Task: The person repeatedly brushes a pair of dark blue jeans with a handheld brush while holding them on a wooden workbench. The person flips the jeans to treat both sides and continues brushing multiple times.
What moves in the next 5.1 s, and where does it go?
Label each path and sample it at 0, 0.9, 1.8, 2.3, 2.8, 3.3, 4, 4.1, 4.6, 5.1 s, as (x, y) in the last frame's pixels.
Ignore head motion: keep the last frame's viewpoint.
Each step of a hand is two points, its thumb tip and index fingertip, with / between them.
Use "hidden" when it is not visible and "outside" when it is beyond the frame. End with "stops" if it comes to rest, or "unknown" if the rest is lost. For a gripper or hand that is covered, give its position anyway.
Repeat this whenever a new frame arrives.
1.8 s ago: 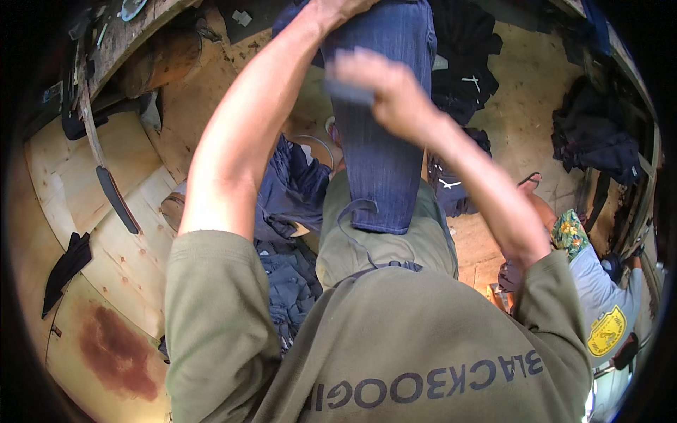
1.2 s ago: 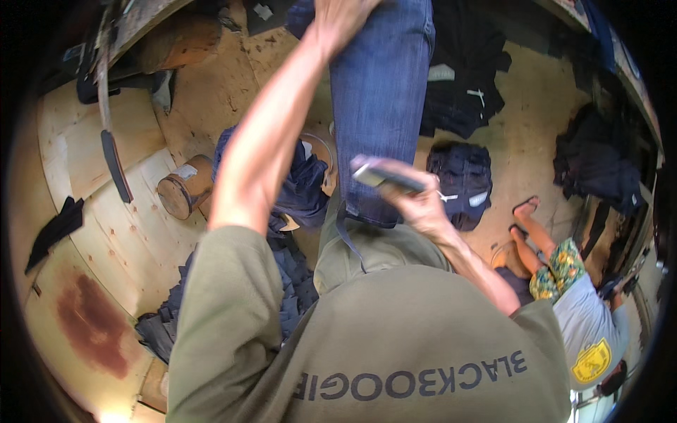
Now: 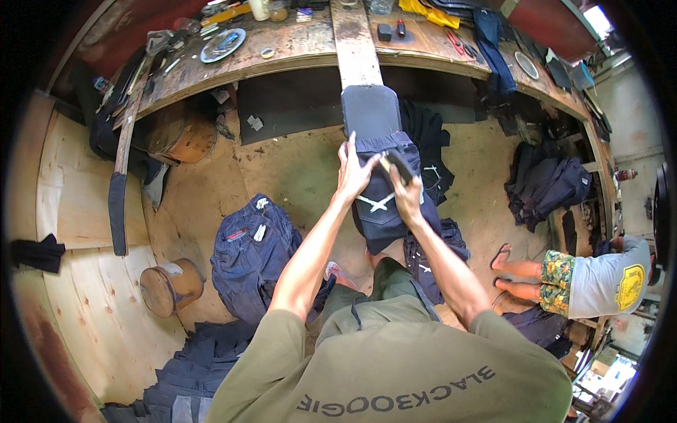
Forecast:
dark rectangular brush block: (398, 167) (358, 157) (381, 144) (389, 157) (366, 140) (370, 203) (374, 209) (373, 225) (413, 196) (370, 175)
dark blue jeans: (385, 190) (377, 138) (373, 133) (375, 130) (371, 135) (372, 147) (368, 221) (361, 222) (370, 195) (376, 149)
left hand: (378, 156)/(349, 133) (373, 87)/(356, 78) (360, 75)/(352, 66) (361, 74)/(349, 64) (369, 72)/(353, 60) (370, 70)/(355, 54) (304, 292)/(301, 293) (286, 284)/(279, 285) (326, 154)/(316, 155) (384, 104)/(372, 81)
right hand: (390, 171)/(389, 161) (371, 180)/(351, 164) (399, 159)/(373, 145) (402, 157)/(373, 148) (383, 159)/(360, 145) (380, 207)/(357, 198) (371, 208)/(377, 202) (369, 232)/(364, 226) (417, 187)/(408, 185) (384, 177)/(363, 160)

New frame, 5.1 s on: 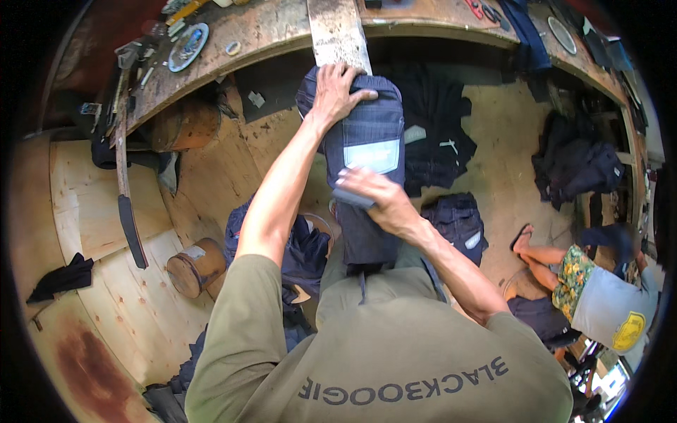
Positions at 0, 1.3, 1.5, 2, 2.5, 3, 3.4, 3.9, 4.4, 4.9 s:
dark rectangular brush block: (353, 198) (376, 179) (362, 200) (333, 177) (342, 101) (344, 194) (351, 216) (348, 70) (393, 294) (482, 313)
dark blue jeans: (368, 153) (366, 168) (369, 165) (378, 160) (372, 169) (375, 168) (370, 163) (378, 160) (382, 241) (466, 265)
left hand: (375, 96)/(359, 66) (366, 64)/(349, 55) (378, 64)/(362, 52) (395, 65)/(381, 54) (394, 63)/(379, 53) (393, 63)/(379, 51) (390, 58)/(378, 44) (359, 283)/(355, 286) (355, 274)/(340, 246) (421, 310)/(421, 293)
right hand: (372, 196)/(344, 183) (383, 188)/(365, 175) (363, 200)/(346, 184) (352, 169)/(322, 152) (345, 116)/(334, 98) (353, 183)/(330, 171) (356, 216)/(335, 204) (336, 70)/(341, 54) (398, 302)/(393, 283) (490, 316)/(480, 307)

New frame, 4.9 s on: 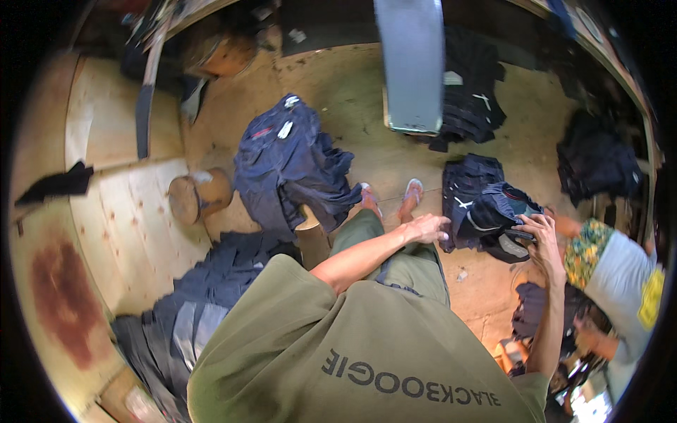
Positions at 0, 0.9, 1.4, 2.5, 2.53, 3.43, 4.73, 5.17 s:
dark rectangular brush block: (518, 241) (289, 166) (439, 148) (424, 152) (427, 150) (393, 11) (407, 73) (412, 39)
dark blue jeans: (492, 211) (476, 193) stops
dark blue jeans: (290, 164) (275, 159) (394, 158) (414, 59) (412, 58) (411, 56) (410, 43) (409, 64)
left hand: (448, 237)/(447, 222) (271, 167)/(279, 156) (403, 116)/(389, 105) (391, 4)/outside (394, 3)/outside outside outside outside
right hand: (527, 246)/(517, 233) (297, 168)/(287, 160) (439, 158)/(446, 139) (424, 150)/(432, 160) (428, 149)/(434, 148) (406, 33)/(379, 14) (421, 78)/(390, 60) (417, 81)/(396, 61)

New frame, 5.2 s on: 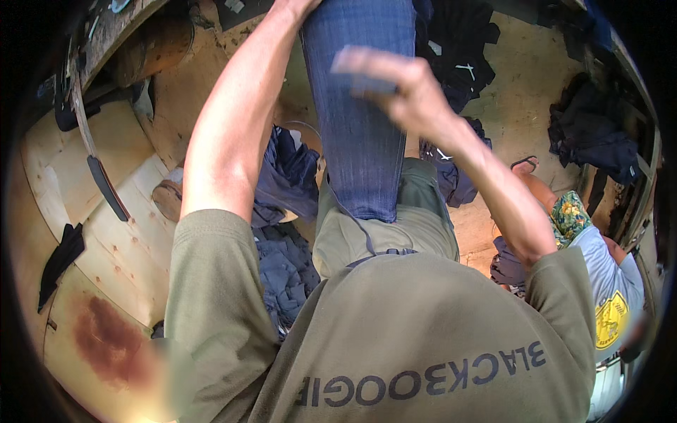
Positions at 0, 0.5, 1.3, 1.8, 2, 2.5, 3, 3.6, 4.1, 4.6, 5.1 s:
dark rectangular brush block: (363, 82) (346, 168) (382, 75) (435, 174) (433, 105) (402, 73) (340, 139) (363, 107) (326, 171) (332, 88) (340, 109)
dark blue jeans: (362, 106) (365, 101) (355, 107) (353, 164) (363, 141) (342, 101) (367, 96) (362, 93) (364, 61) (359, 57) (360, 70)
left hand: outside outside (349, 194)/(346, 190) (317, 185)/(300, 165) (329, 160)/(315, 145) (237, 49)/(231, 49) (362, 48)/outside (387, 10)/outside outside outside outside
right hand: (368, 157)/(337, 144) (369, 150)/(326, 146) (371, 77)/(373, 72) (427, 176)/(419, 159) (444, 92)/(430, 89) (429, 65)/(412, 58) (329, 138)/(366, 107) (355, 130)/(363, 92) (354, 147)/(309, 126) (356, 116)/(306, 99) (368, 124)/(321, 104)

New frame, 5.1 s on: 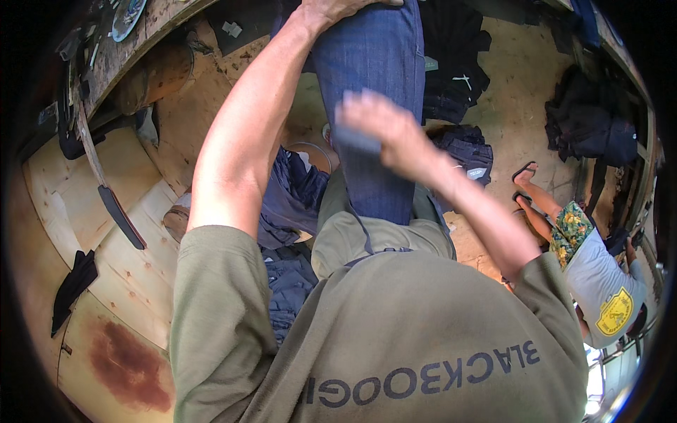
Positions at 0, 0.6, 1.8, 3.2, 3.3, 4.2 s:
dark rectangular brush block: (357, 140) (369, 129) (450, 98) (394, 44) (388, 135) (365, 165)
dark blue jeans: (370, 100) (371, 98) (370, 105) (374, 115) (372, 115) (373, 93)
left hand: (399, 2)/outside (399, 1)/outside (357, 138)/(317, 121) (352, 15)/outside (366, 19)/outside outside
right hand: (383, 151)/(340, 137) (392, 159)/(351, 152) (456, 99)/(439, 83) (385, 71)/(368, 48) (389, 134)/(360, 109) (386, 155)/(343, 148)

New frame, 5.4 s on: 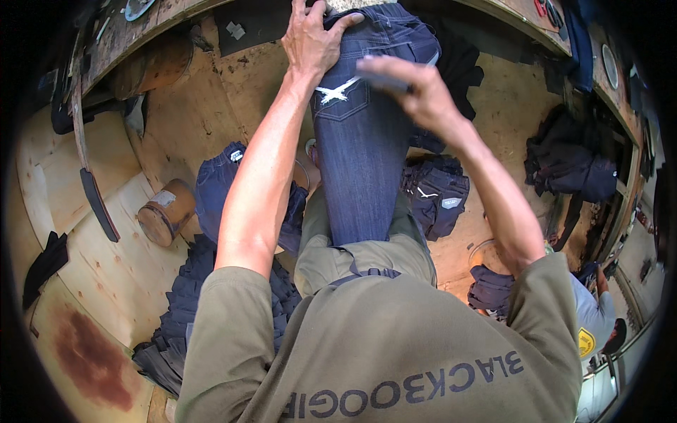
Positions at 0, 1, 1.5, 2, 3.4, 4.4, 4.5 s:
dark rectangular brush block: (383, 80) (368, 226) (359, 167) (429, 208) (340, 180) (364, 205) (364, 216)
dark blue jeans: (365, 122) (366, 141) (357, 193) (361, 209) (366, 134) stops
left hand: (360, 17)/(333, 5) (378, 9)/outside (330, 254)/(324, 251) (323, 212)/(310, 192) (403, 44)/(384, 19) (400, 32)/(382, 12) (406, 33)/(387, 13)
right hand: (396, 113)/(358, 91) (367, 230)/(348, 216) (350, 186)/(351, 170) (433, 205)/(427, 193) (360, 184)/(333, 160) (378, 200)/(352, 185) (366, 213)/(346, 196)

